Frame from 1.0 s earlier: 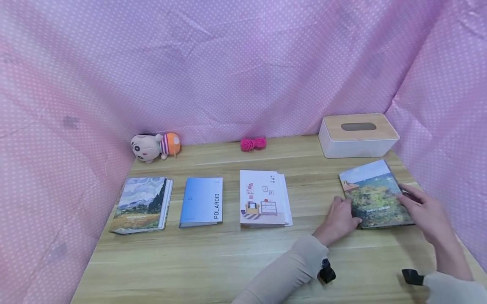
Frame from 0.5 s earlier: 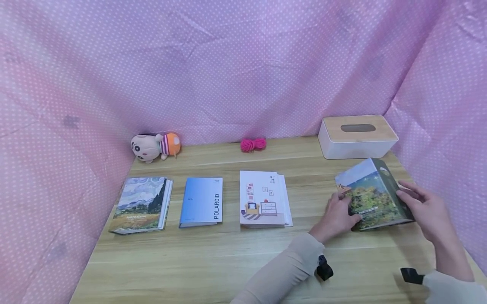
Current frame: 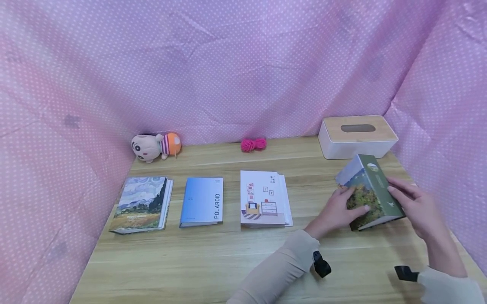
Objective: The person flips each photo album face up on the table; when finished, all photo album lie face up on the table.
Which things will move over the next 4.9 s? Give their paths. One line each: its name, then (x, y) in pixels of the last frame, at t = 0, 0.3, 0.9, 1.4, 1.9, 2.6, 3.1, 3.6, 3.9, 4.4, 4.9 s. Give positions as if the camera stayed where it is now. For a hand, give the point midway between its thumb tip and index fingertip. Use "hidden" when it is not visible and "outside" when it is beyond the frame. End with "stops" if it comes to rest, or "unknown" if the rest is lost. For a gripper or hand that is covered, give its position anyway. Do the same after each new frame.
green photo album with coastal landscape cover: (370, 193) (367, 193) (360, 192) (349, 192) (336, 194) (337, 197) (338, 198) (337, 199) (334, 200) (331, 199) (330, 199)
left hand: (364, 195) (365, 188) (360, 185) (350, 184) (335, 185) (327, 190) (323, 192) (321, 194) (317, 194) (316, 195) (314, 196)
right hand: (389, 184) (384, 183) (374, 184) (362, 190) (347, 193) (348, 195) (347, 197) (345, 198) (342, 199) (339, 200) unknown

